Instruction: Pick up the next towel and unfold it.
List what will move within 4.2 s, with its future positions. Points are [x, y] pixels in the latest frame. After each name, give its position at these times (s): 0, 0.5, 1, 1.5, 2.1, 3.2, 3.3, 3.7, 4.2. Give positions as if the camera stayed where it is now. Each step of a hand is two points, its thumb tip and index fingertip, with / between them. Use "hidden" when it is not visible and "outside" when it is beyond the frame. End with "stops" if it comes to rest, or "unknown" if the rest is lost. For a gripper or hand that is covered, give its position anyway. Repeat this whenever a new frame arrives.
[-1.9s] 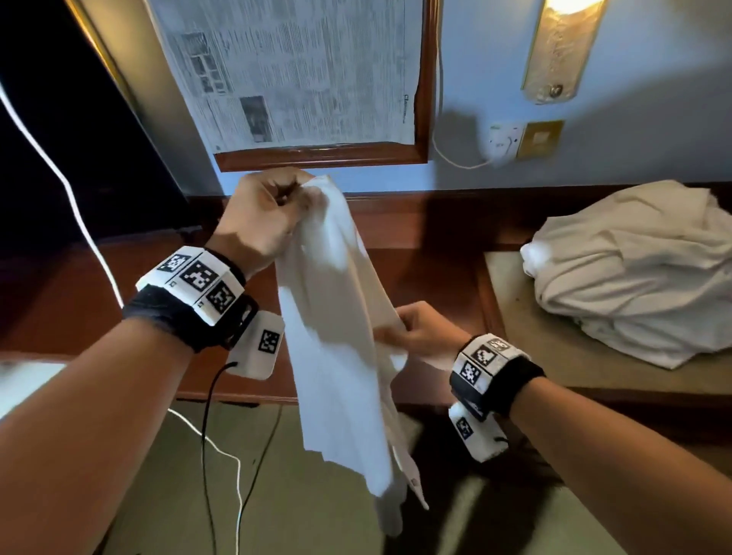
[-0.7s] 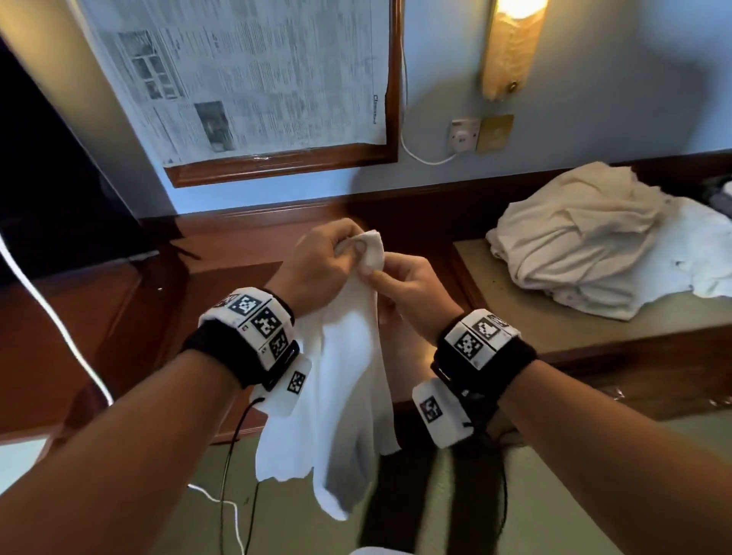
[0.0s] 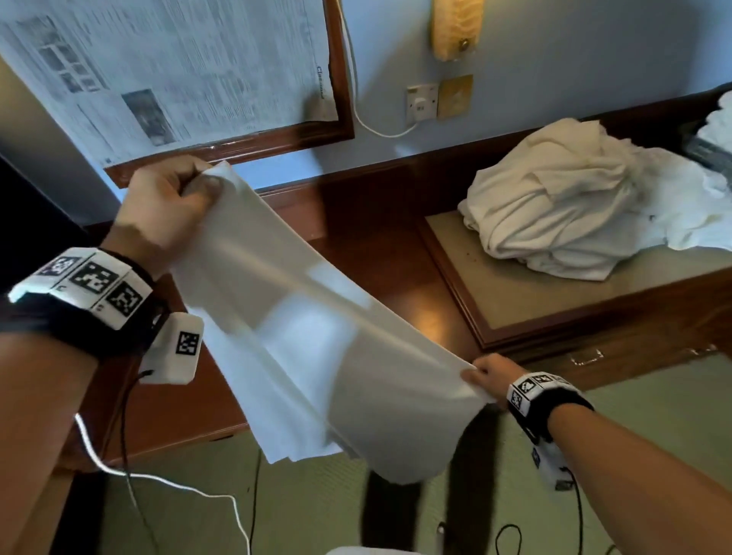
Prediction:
white hotel towel: [326, 349] [360, 362] [337, 336] [311, 311] [302, 322] [382, 289] [389, 290] [409, 293] [412, 302]
left hand: [216, 173]/[227, 182] [353, 230]/[356, 237] [273, 181]/[263, 195] [228, 159]/[232, 206] [296, 239]/[281, 240] [296, 218]/[298, 209] [315, 219]/[304, 204] [352, 227]/[355, 209] [355, 245]/[352, 258]
right hand: [462, 373]/[474, 388] [385, 285]/[379, 257] [278, 156]/[312, 177] [234, 74]/[265, 79] outside/[284, 3] outside/[368, 8] outside/[372, 13] [353, 37]/[373, 50] [388, 63]/[403, 73]

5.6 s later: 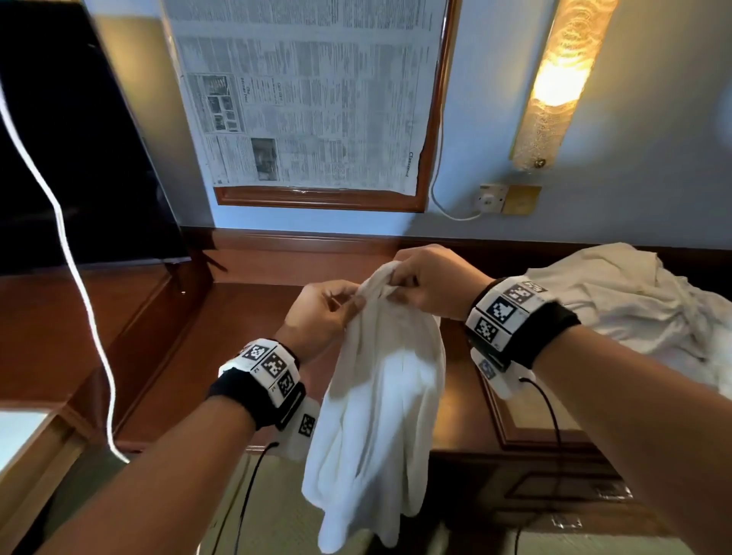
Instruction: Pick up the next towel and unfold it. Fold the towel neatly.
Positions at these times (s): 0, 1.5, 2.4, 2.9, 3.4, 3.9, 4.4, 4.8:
white hotel towel: [380, 400] [365, 428] [322, 473] [322, 473] [313, 435] [328, 356] [350, 372] [347, 371]
left hand: [368, 297]/[372, 298] [215, 387]/[220, 384] [191, 384]/[196, 386] [106, 388]/[121, 403] [116, 359]/[133, 347] [179, 266]/[181, 266] [284, 331]/[277, 320] [302, 377]/[284, 354]
right hand: [388, 295]/[390, 299] [464, 326]/[467, 329] [476, 419]/[480, 421] [530, 418]/[531, 419] [527, 363]/[526, 352] [483, 282]/[486, 273] [420, 330]/[428, 321] [412, 376]/[428, 353]

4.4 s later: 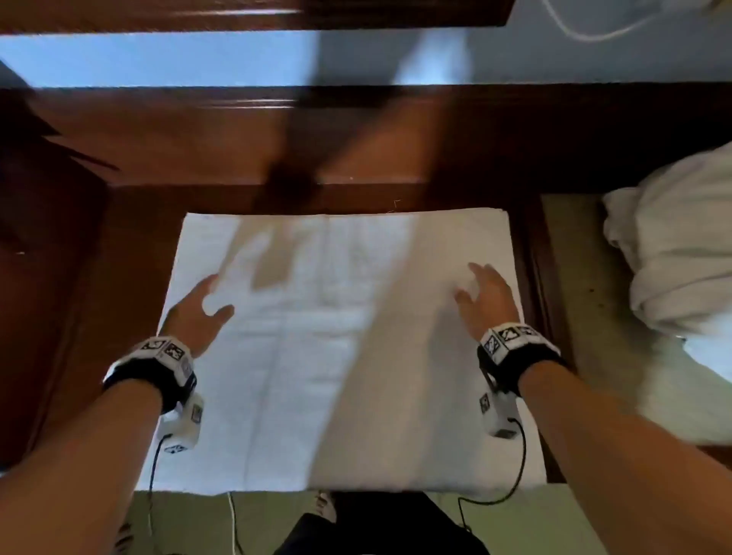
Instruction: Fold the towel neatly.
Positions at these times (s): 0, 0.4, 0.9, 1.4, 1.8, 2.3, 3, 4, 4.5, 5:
white hotel towel: [345, 349] [341, 349] [348, 328] [343, 323] [334, 333] [332, 317] [324, 326] [309, 337] [318, 337] [322, 336]
left hand: [228, 302]/[217, 275] [271, 371]/[241, 326] [280, 298]/[254, 261] [282, 354]/[260, 314] [282, 358]/[262, 310] [281, 358]/[267, 306] [267, 445]/[253, 398] [284, 441]/[265, 397] [272, 441]/[247, 397] [266, 444]/[242, 399]
right hand: [458, 289]/[473, 264] [440, 360]/[467, 316] [445, 292]/[469, 254] [439, 351]/[458, 309] [434, 347]/[454, 309] [432, 349]/[449, 313] [518, 437]/[527, 422] [465, 457]/[466, 449] [481, 476]/[509, 451] [350, 408]/[364, 389]

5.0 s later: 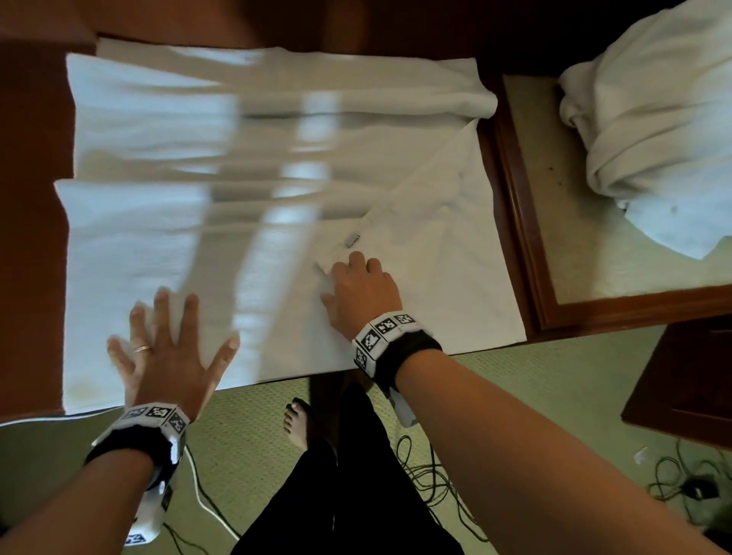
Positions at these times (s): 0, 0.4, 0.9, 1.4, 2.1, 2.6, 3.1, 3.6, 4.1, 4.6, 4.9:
white hotel towel: [286, 223] [273, 221] [285, 227] [300, 228] [313, 265] [309, 224] [308, 190] [313, 186] [308, 220] stops
left hand: [232, 344]/[194, 304] [231, 341]/[195, 304] [228, 344]/[188, 302] [192, 417]/[230, 343] [76, 437]/[97, 436] [71, 249]/[71, 267] [117, 190]/[123, 203] [234, 271]/[207, 230] [287, 324]/[264, 274] [292, 312]/[261, 277] [305, 315]/[296, 267]
right hand: [327, 294]/[340, 275] [471, 291]/[474, 307] [465, 342]/[480, 310] [467, 357]/[428, 320] [487, 358]/[479, 346] [497, 213]/[483, 214] [472, 187]/[463, 188] [408, 250]/[418, 214] [319, 319]/[324, 271] [448, 252]/[462, 219] [360, 287]/[365, 249]

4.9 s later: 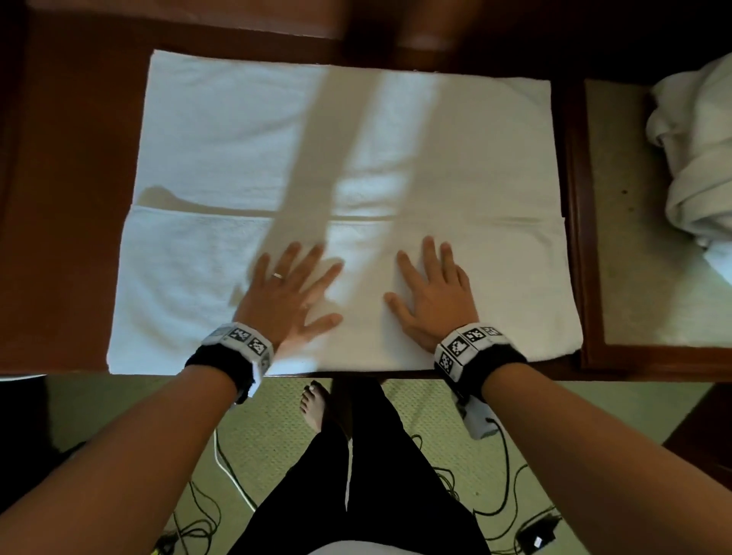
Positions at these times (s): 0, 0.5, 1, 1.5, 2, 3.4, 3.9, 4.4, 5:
white hotel towel: [347, 223] [350, 226] [353, 225] [356, 218] [352, 268] [342, 269] [344, 266] [352, 273] [330, 276]
left hand: [334, 317]/[332, 266] [199, 224]/[176, 207] [254, 86]/[242, 55] [241, 84]/[232, 74] [181, 153]/[157, 159] [241, 353]/[265, 307] [235, 342]/[246, 299] [181, 354]/[173, 332] [198, 304]/[171, 259]
right hand: [393, 297]/[404, 256] [414, 252]/[418, 240] [480, 108]/[478, 88] [490, 94]/[496, 92] [537, 165]/[542, 176] [526, 359]/[497, 314] [515, 350]/[502, 313] [418, 349]/[422, 344] [359, 332]/[364, 299]

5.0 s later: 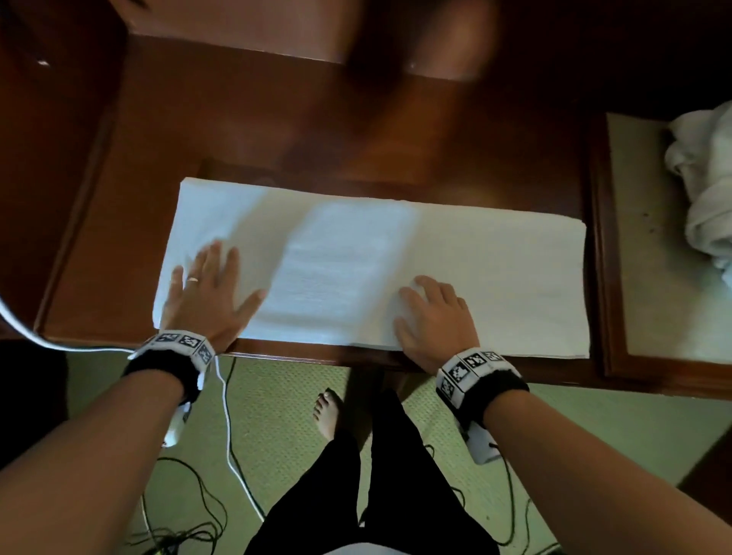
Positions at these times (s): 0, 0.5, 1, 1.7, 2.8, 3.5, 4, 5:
white hotel towel: [375, 272] [367, 271] [369, 271] [527, 181] [487, 238] [477, 247] [483, 248] [474, 256]
left hand: [258, 288]/[233, 249] [359, 292]/[339, 250] [364, 284]/[339, 244] [370, 325]/[372, 296] [399, 279]/[414, 269] [379, 304]/[390, 294] [460, 284]/[452, 253] [439, 239]/[406, 206]
right hand: [400, 324]/[403, 296] [517, 307]/[537, 276] [563, 293]/[577, 285] outside [523, 344]/[517, 324] [500, 370]/[504, 350] [493, 281]/[506, 269] [531, 277]/[550, 275]

